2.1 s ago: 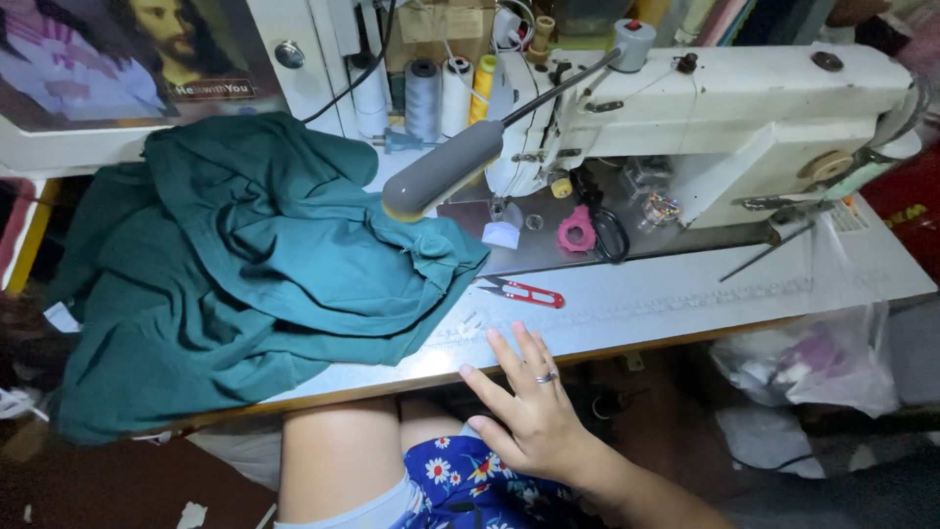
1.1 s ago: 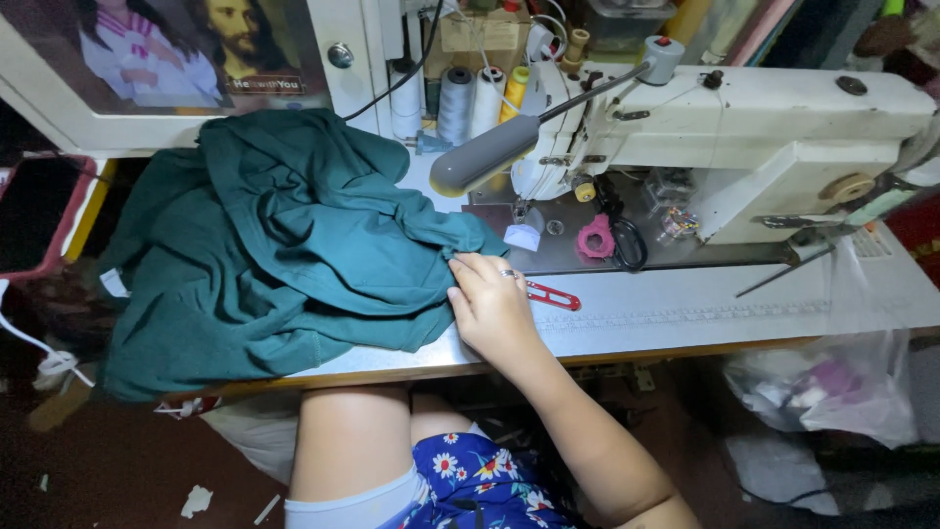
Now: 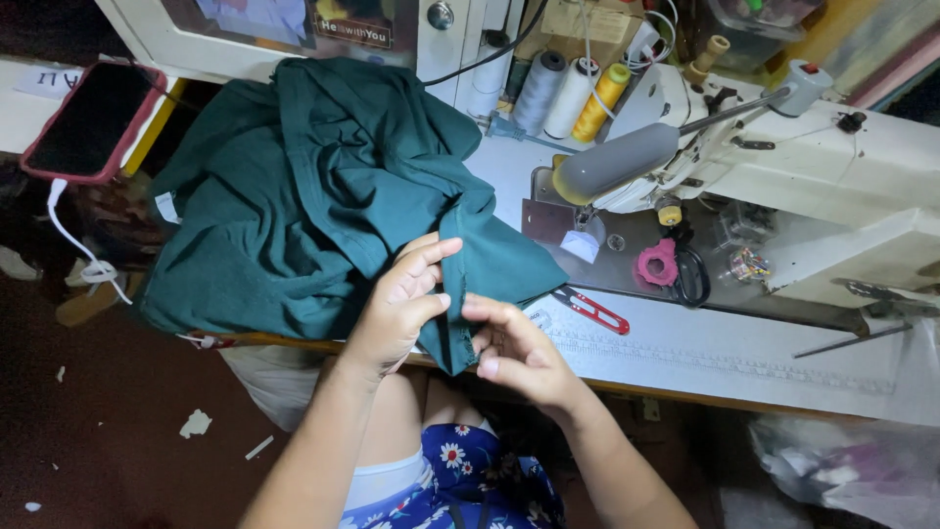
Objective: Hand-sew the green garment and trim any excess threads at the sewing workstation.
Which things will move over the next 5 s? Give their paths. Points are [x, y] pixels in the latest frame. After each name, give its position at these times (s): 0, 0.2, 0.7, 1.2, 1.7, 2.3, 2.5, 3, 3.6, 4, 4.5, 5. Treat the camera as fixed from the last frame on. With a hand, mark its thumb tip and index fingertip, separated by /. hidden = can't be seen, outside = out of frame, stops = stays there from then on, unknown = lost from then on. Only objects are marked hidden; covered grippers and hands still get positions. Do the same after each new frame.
green garment: [338, 213] [336, 211] [329, 210] [324, 202] [313, 201] [310, 202] [312, 204] stops
left hand: [447, 298]/[455, 240] [438, 296]/[444, 235] [422, 274]/[425, 217] [411, 305]/[403, 252] [434, 338]/[431, 280] [437, 340]/[434, 283] [438, 340]/[434, 283] [437, 340]/[439, 284] [439, 341]/[443, 290] [438, 341]/[441, 289] [438, 343]/[446, 294] [434, 343]/[426, 280]
right hand: [482, 367]/[466, 312] [487, 342]/[469, 290] [454, 403]/[431, 378] [468, 353]/[463, 340] [451, 333]/[456, 322] [444, 323]/[453, 316] [461, 304]/[463, 312] [451, 295]/[456, 301] [451, 295]/[455, 293] [495, 285]/[487, 298] [455, 300]/[459, 307] [478, 316]/[478, 328]

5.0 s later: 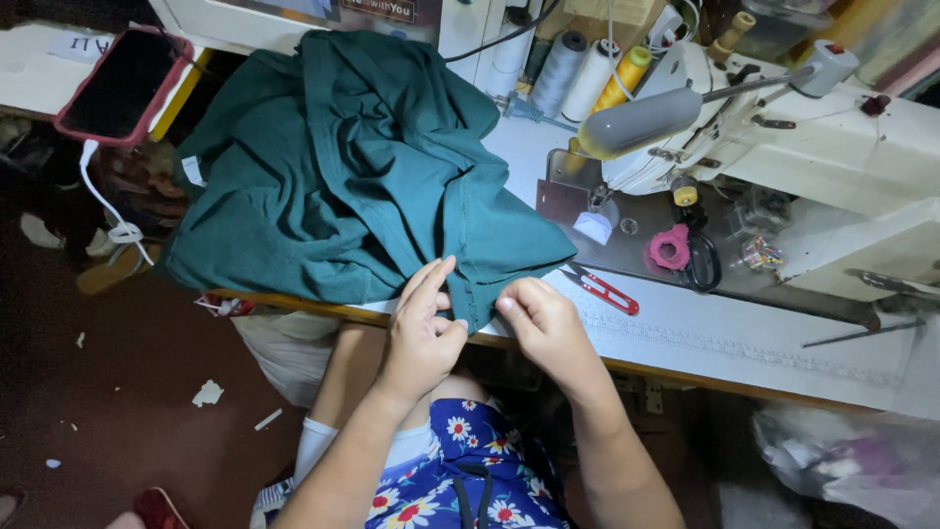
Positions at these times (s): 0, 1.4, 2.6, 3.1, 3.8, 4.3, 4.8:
red thread snips: [604, 291] [604, 291] [604, 291] [604, 291] [604, 291] [587, 271] [614, 285]
loose green thread: hidden hidden [507, 317] [464, 296] [475, 322] [426, 333] [419, 342]
left hand: [457, 323]/[451, 260] [452, 325]/[457, 266] [498, 298]/[503, 301] [447, 301]/[446, 282] [458, 308]/[464, 324] [412, 324]/[424, 340] [374, 318]/[390, 341]
right hand: [502, 297]/[502, 309] [477, 292]/[471, 284] [532, 312]/[523, 324] [484, 291]/[474, 289] [509, 325]/[486, 306] [589, 307]/[588, 285] [645, 302]/[622, 274]

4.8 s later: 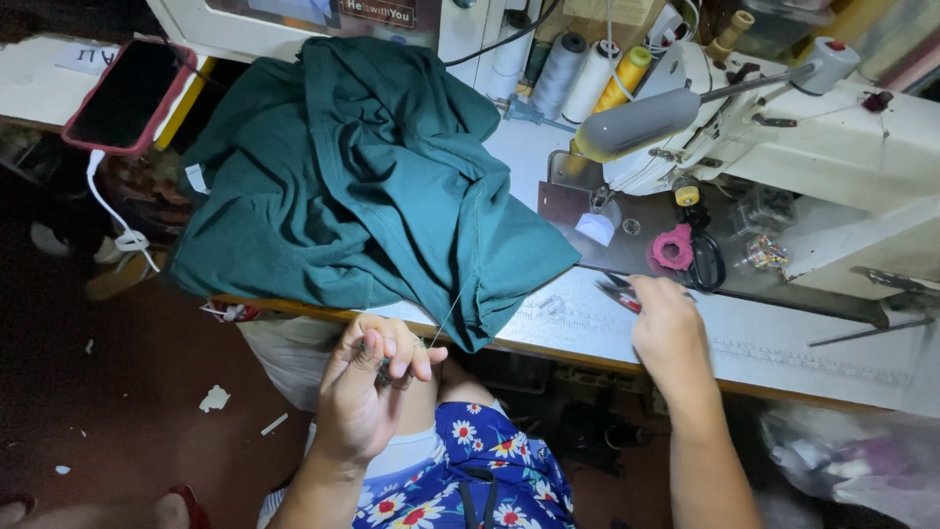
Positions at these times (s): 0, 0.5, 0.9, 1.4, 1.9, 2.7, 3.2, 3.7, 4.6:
red thread snips: [620, 292] [486, 286] [513, 267] [631, 295] [651, 300] stops
loose green thread: [421, 357] [432, 357] [466, 350] [502, 342] [534, 334] hidden hidden hidden hidden
left hand: [375, 333]/[392, 356] [386, 340]/[403, 367] [414, 283]/[415, 306] [427, 270]/[434, 288] [518, 343]/[514, 352] unknown
right hand: [651, 309]/[628, 281] [487, 292]/[514, 300] [514, 281]/[528, 268] [625, 300]/[636, 289] [532, 350]/[536, 306] outside outside outside [497, 293]/[485, 277]

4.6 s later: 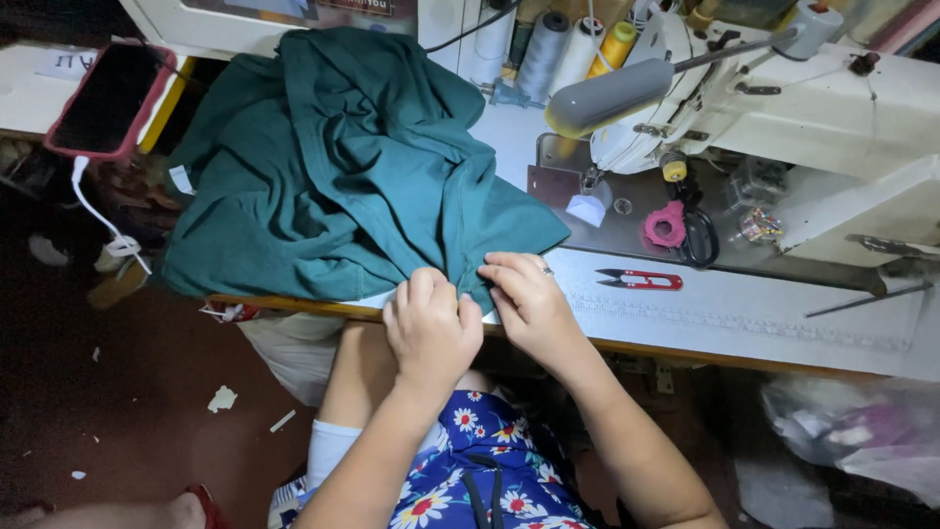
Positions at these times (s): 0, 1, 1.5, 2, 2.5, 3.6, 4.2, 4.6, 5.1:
green garment: [350, 179] [349, 187] [335, 186] [334, 186] [334, 184] [336, 182] [331, 183] [330, 195] [333, 205]
left hand: [465, 297]/[451, 314] [471, 275]/[462, 294] [508, 224]/[507, 223] [504, 249]/[508, 225] [490, 240]/[498, 213] [486, 249]/[488, 250] [491, 240]/[506, 236] [490, 249]/[504, 232] [488, 257]/[496, 246]
right hand: [492, 286]/[479, 272] [493, 284]/[483, 285] [519, 239]/[513, 233] [525, 236]/[518, 241] [521, 242]/[515, 246] [514, 248]/[509, 253] [516, 264]/[516, 268] [522, 262]/[525, 261] [555, 275]/[549, 278]

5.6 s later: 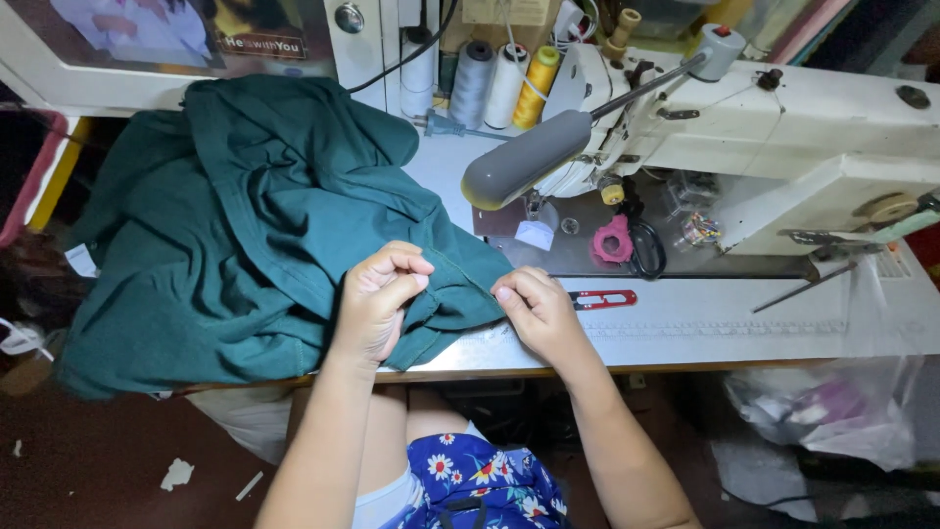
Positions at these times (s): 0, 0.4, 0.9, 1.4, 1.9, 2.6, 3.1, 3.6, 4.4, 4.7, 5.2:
green garment: [257, 242] [274, 237] [301, 239] [277, 246] [276, 240] [285, 238] [290, 235] [296, 235] [287, 238] [269, 235] [270, 220]
left hand: [428, 282]/[429, 272] [423, 284]/[423, 275] [421, 284]/[424, 274] [434, 286]/[425, 277] [432, 282]/[431, 271] [431, 277]/[424, 269] [424, 279]/[422, 272] [422, 279]/[420, 271] [427, 276]/[427, 267] [428, 272]/[431, 264] [415, 264]/[416, 257]
right hand: [500, 284]/[492, 297] [565, 256]/[558, 259] [725, 241]/[715, 232] [703, 230]/[697, 226] [708, 228]/[711, 221] [747, 234]/[742, 240] [731, 243]/[723, 245] [724, 230]/[720, 231] [713, 262]/[721, 260] [722, 262]/[726, 262] [597, 316]/[592, 323]

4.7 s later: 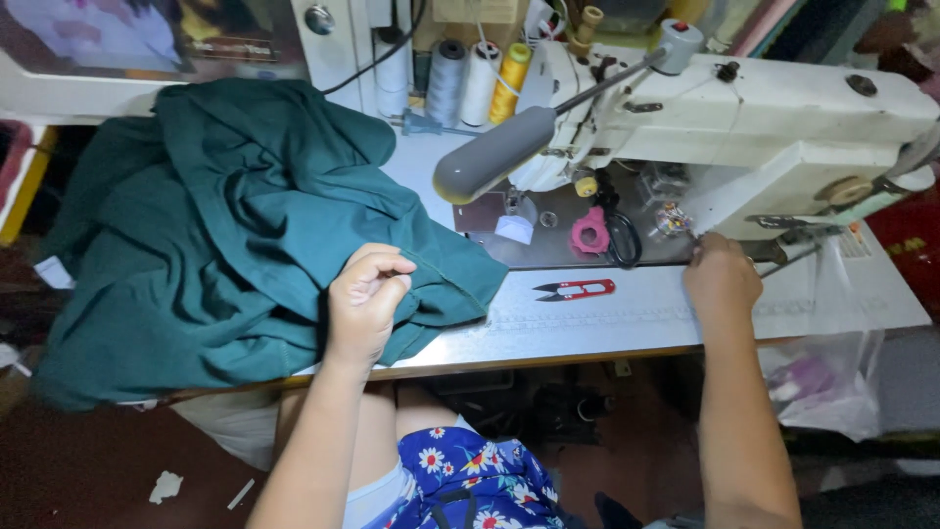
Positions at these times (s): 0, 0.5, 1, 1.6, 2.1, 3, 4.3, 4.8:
green garment: [242, 247] [242, 233] [209, 232] [218, 223] [213, 224] [233, 225] [205, 235] [227, 229]
thin sewing needle: hidden hidden [400, 298] [401, 249] [404, 239] [456, 224] [354, 249] [362, 239]
left hand: [409, 277]/[411, 269] [395, 270]/[395, 263] [323, 240]/[332, 236] [317, 153]/[325, 148] [302, 169]/[312, 161] [335, 247]/[340, 230] [323, 251]/[330, 228] [332, 256]/[330, 228]
right hand: [700, 253]/[704, 253] [580, 313]/[575, 321] [417, 291]/[413, 295] [419, 250]/[418, 249] [419, 239]/[418, 242] [469, 221]/[467, 231] [369, 237]/[376, 246] [366, 244]/[375, 251]

